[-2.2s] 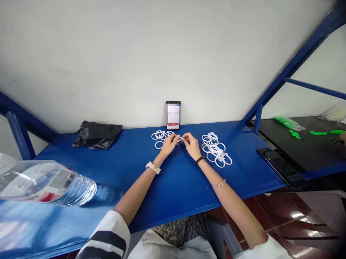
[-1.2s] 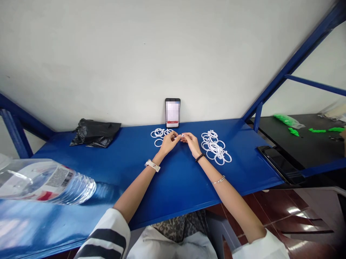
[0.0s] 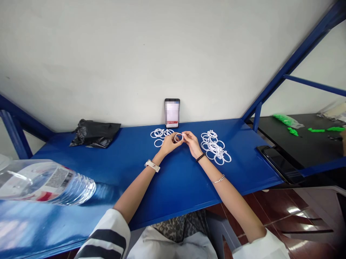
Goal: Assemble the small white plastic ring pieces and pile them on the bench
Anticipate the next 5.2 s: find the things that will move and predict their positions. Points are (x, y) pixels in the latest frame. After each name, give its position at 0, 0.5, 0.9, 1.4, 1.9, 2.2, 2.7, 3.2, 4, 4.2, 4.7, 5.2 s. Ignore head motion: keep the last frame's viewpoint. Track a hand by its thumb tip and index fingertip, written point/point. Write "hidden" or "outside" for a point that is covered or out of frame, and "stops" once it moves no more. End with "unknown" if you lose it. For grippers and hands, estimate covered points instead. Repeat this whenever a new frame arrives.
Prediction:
left hand: (184, 140)/(182, 137) (185, 140)/(181, 141) (185, 141)/(181, 141) (186, 141)/(181, 142) (186, 141)/(179, 143) (185, 140)/(179, 143) (184, 138)/(181, 140) (184, 139)/(181, 140) (183, 136)/(182, 137) (182, 136)/(181, 137) (180, 133)/(181, 137) (180, 133)/(181, 136)

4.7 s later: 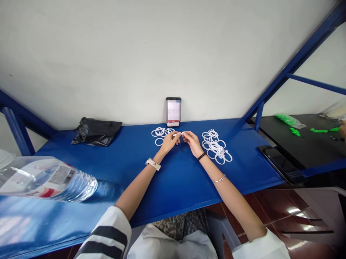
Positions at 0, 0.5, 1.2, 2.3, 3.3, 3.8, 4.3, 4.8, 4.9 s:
left hand: (181, 132)/(182, 136) (181, 132)/(182, 135) (182, 133)/(181, 134) (181, 132)/(179, 137) (178, 130)/(179, 143) (179, 130)/(179, 144) (184, 136)/(181, 135) stops

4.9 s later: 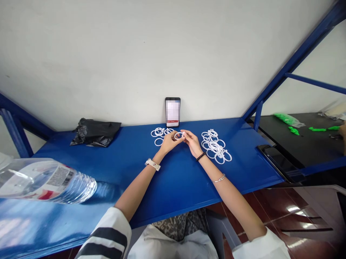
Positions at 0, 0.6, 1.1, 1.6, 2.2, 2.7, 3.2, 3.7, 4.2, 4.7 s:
left hand: (185, 137)/(181, 137) (187, 140)/(177, 140) (185, 137)/(180, 138) (177, 130)/(177, 145) (175, 129)/(175, 146) (181, 132)/(180, 137) (187, 139)/(181, 137) (184, 135)/(180, 141) (180, 131)/(178, 143) (182, 134)/(180, 141)

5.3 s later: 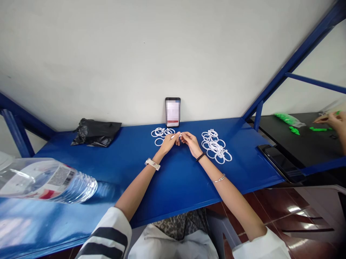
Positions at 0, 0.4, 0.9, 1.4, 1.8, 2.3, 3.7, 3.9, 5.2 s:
left hand: (180, 132)/(178, 143) (180, 132)/(178, 144) (182, 134)/(178, 144) (184, 135)/(179, 144) (183, 135)/(179, 142) (180, 134)/(178, 141) (184, 137)/(181, 132) (184, 136)/(181, 130) (178, 130)/(179, 140)

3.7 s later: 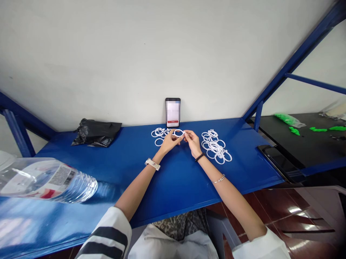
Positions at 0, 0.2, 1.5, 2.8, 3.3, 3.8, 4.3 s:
left hand: (184, 137)/(181, 132) (184, 136)/(181, 130) (178, 130)/(179, 140) (177, 130)/(178, 137) (179, 133)/(179, 130) (184, 138)/(181, 132) (185, 139)/(181, 134)
right hand: (184, 133)/(184, 132) (184, 133)/(183, 132) (183, 132)/(183, 135) (179, 137)/(177, 134) (181, 134)/(180, 133) (183, 133)/(182, 133) (184, 133)/(183, 134)

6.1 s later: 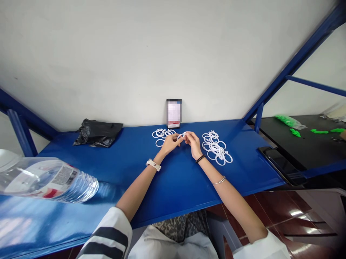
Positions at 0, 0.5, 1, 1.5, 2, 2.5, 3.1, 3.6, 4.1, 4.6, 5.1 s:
left hand: (185, 137)/(184, 138) (184, 137)/(183, 140) (183, 137)/(184, 138) (182, 137)/(183, 139) (185, 137)/(184, 140) (185, 139)/(181, 134) (185, 139)/(182, 138) (182, 134)/(181, 141) (178, 131)/(180, 142) (186, 138)/(182, 137) (183, 134)/(181, 139)

